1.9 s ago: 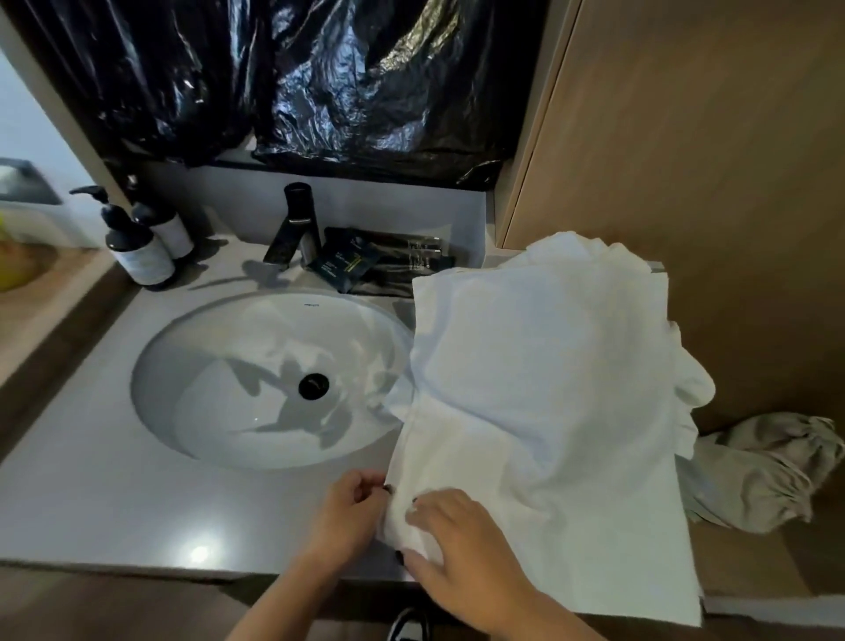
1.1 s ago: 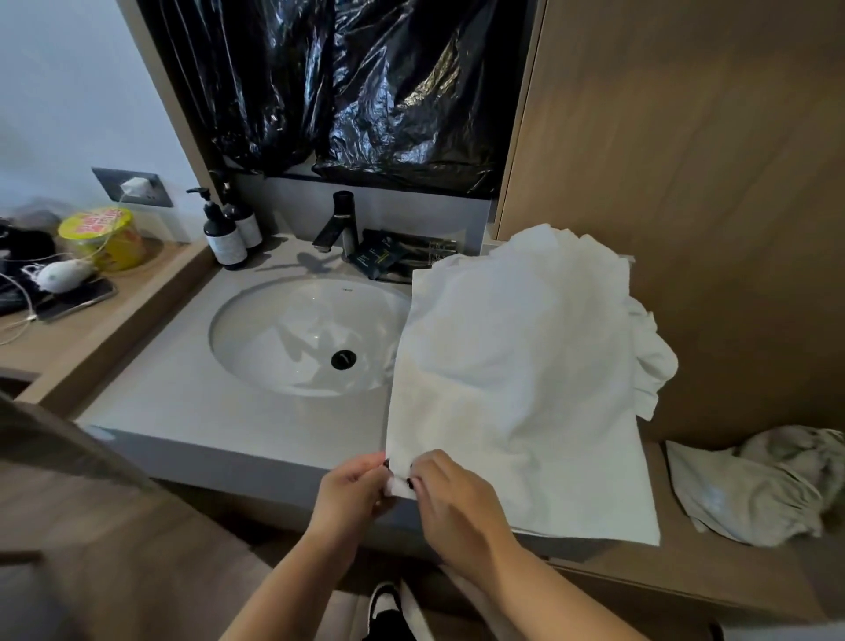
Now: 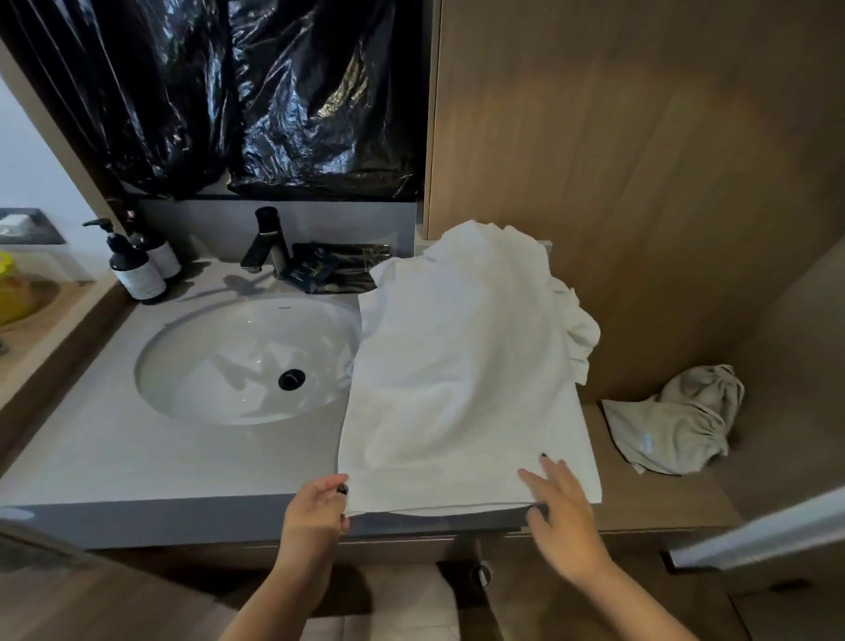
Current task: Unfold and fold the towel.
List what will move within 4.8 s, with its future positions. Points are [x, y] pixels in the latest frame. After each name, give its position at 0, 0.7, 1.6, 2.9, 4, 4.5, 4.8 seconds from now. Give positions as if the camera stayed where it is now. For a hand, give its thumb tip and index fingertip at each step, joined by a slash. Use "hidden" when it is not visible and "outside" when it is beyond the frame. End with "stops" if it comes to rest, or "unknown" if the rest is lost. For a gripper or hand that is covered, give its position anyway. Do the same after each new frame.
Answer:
white hand towel: [462, 390] [480, 384] [480, 388] [455, 273] [462, 182] [517, 294] [476, 324]
left hand: [338, 500]/[349, 485] [351, 481]/[360, 491] [377, 498]/[378, 518] [256, 158]/[262, 158] outside outside outside
right hand: [530, 503]/[515, 467] [582, 496]/[580, 470] [600, 492]/[583, 462] [615, 251]/[548, 217] [803, 70]/outside [731, 163]/[715, 156] [577, 203]/[533, 207]

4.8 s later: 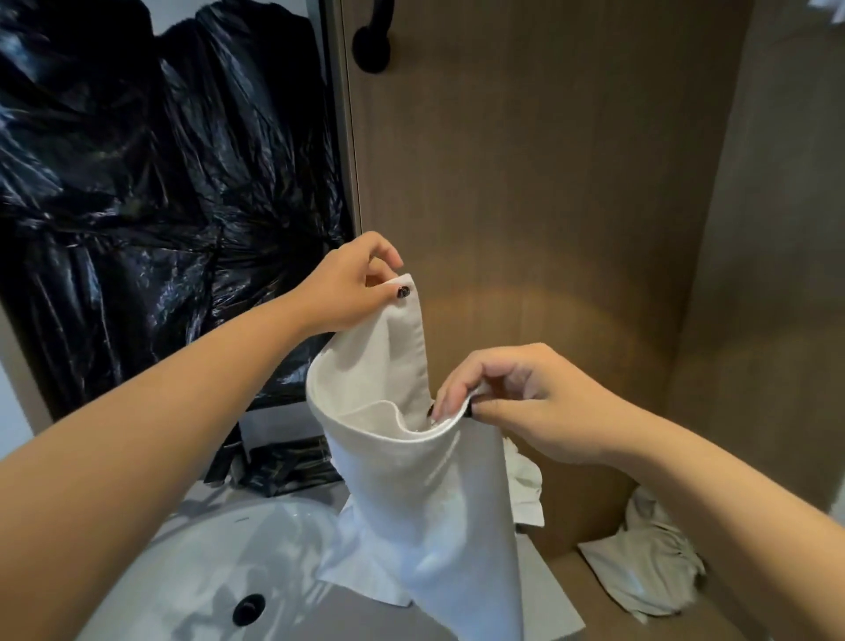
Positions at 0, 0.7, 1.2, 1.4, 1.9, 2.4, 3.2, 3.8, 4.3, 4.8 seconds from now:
white hand towel: [429, 482] [448, 480] [421, 470] [424, 478] [452, 475] [445, 517] [467, 506] [499, 535] [462, 535] [392, 539]
left hand: [407, 288]/[398, 271] [419, 338]/[421, 324] [415, 334]/[402, 321] [398, 354]/[406, 345] [402, 441]/[405, 420] [417, 443]/[395, 414] [448, 406]/[434, 389] [489, 431]/[465, 420] [450, 396]/[439, 408] [381, 419]/[356, 435]
right hand: [463, 401]/[441, 410] [443, 355]/[457, 339] [435, 345]/[453, 325] [429, 361]/[430, 348] [455, 369]/[451, 357] [486, 386]/[489, 387] [459, 366]/[459, 372] [490, 395]/[489, 398] [467, 438]/[473, 426] [401, 518]/[410, 508]

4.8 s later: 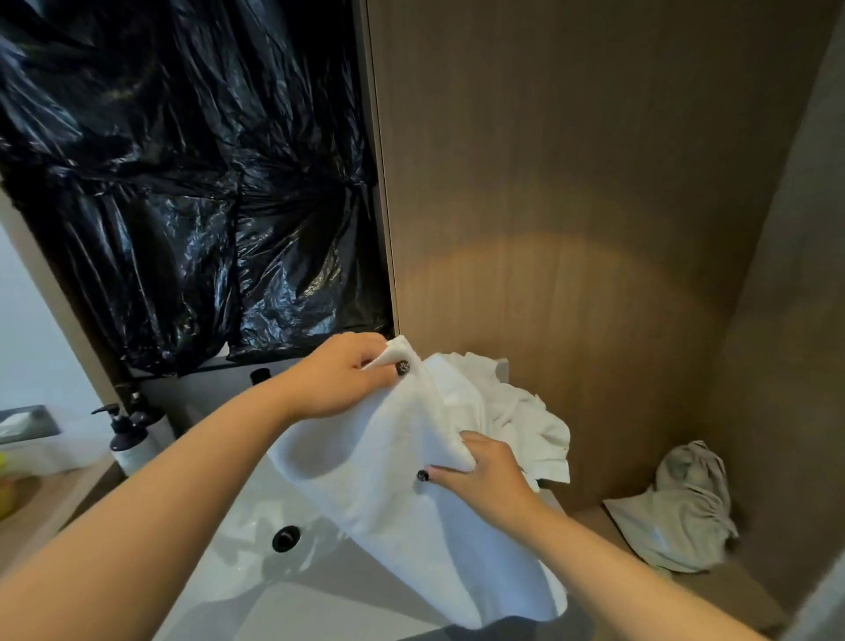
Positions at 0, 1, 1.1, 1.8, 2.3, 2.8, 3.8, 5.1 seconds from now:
white hand towel: [409, 489] [402, 471] [410, 487] [411, 587] [404, 579] [405, 588] [413, 589] [402, 565]
left hand: [399, 371]/[373, 386] [278, 388]/[290, 407] [273, 399]/[288, 413] [286, 544]/[294, 554] [357, 573]/[338, 524] [346, 581]/[308, 544] outside/[347, 578] [295, 553]/[275, 577]
right hand: [420, 470]/[430, 460] [535, 466]/[526, 469] [544, 466]/[538, 470] [496, 501]/[507, 516] [451, 543]/[437, 523] [447, 556]/[456, 505] outside/[483, 550] [515, 515]/[528, 543]

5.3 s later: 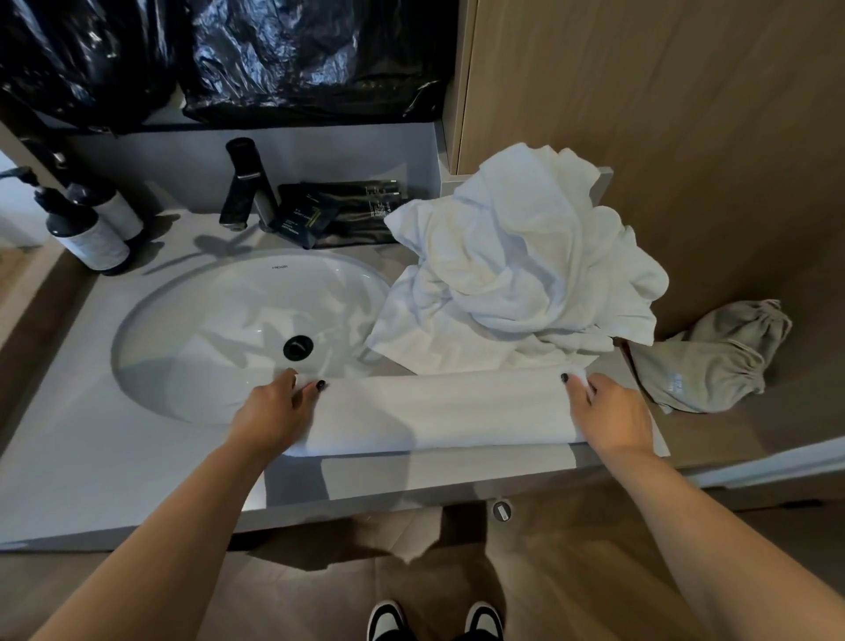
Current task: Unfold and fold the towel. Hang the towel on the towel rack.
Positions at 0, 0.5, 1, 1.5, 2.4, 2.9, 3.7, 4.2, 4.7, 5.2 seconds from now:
white hand towel: [442, 411] [438, 413] [445, 417] [448, 431] [456, 480] outside hidden hidden hidden hidden
left hand: [316, 382]/[294, 400] [411, 416]/[399, 376] [386, 418]/[352, 366] [378, 425]/[353, 374] [494, 436]/[486, 348] outside unknown
right hand: [574, 376]/[589, 408] [434, 428]/[433, 384] [516, 408]/[558, 363] [529, 417]/[560, 386] [579, 414]/[592, 368] outside unknown

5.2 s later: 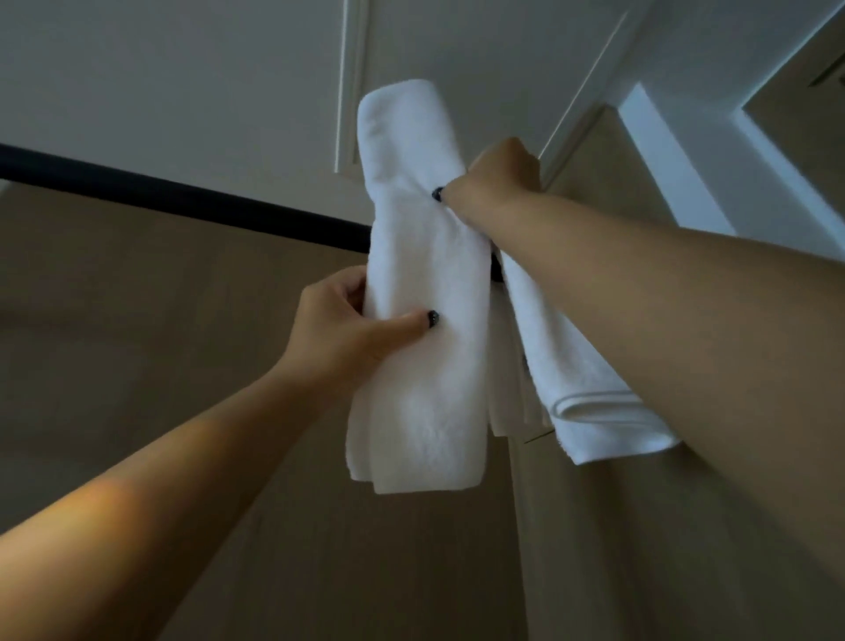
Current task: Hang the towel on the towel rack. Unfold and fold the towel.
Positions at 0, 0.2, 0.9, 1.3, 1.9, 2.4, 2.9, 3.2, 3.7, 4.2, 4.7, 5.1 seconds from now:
white hand towel: [422, 291] [434, 331] [449, 347] [432, 319] [405, 296] [417, 298] [411, 300] [407, 301] [407, 301] [407, 301] [407, 301] hidden
left hand: [432, 321]/[413, 288] [437, 329]/[416, 301] [373, 311]/[363, 297] [378, 353]/[391, 343] [350, 316]/[394, 320] [371, 352]/[366, 368] [344, 377]/[320, 408] [309, 487]/[272, 433] outside/[212, 591] unknown
right hand: [444, 189]/[470, 172] [421, 196]/[407, 190] [341, 189]/[360, 220] [390, 207]/[394, 206] [443, 248]/[426, 215] [429, 335]/[418, 367] [447, 339]/[438, 373] [497, 395]/[462, 418] outside unknown

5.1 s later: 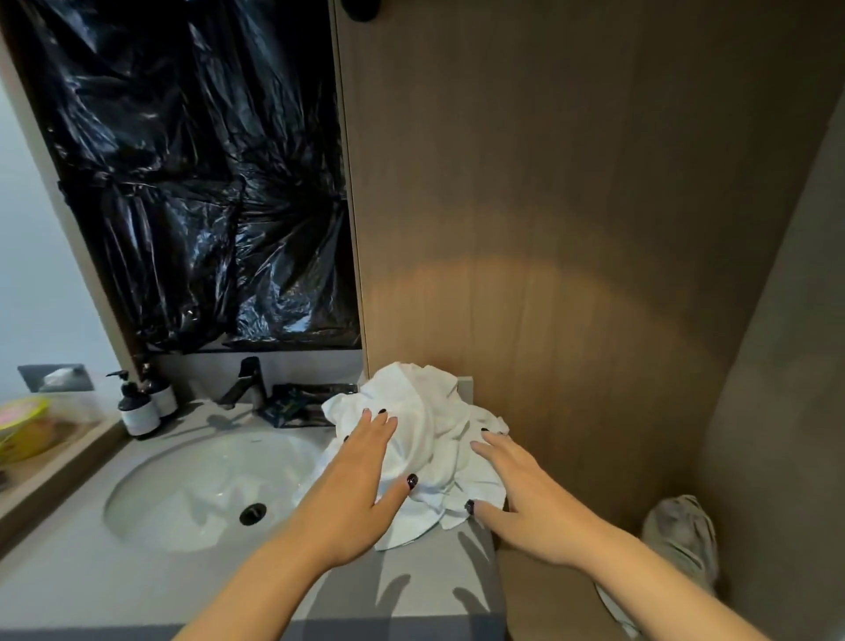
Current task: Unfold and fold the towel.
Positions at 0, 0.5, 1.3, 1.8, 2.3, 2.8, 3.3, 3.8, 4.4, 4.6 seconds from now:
white hand towel: [422, 443] [422, 443] [427, 466] [425, 432] [423, 501] [443, 528] [458, 548] [414, 565] [397, 552] [419, 546]
left hand: [410, 469]/[393, 405] [374, 457]/[358, 411] [370, 424]/[359, 426] [352, 316]/[346, 318] [317, 365]/[314, 384] [304, 458]/[293, 476] [345, 421]/[350, 431] [340, 438]/[341, 449] [301, 478]/[297, 474] [277, 463]/[287, 463]
right hand: [465, 500]/[466, 432] [430, 445]/[425, 405] [418, 382]/[411, 381] [411, 321]/[410, 316] [386, 358]/[391, 370] [433, 376]/[425, 380] [459, 423]/[462, 433] [373, 462]/[370, 422] [425, 406]/[425, 411] [454, 399]/[446, 408]

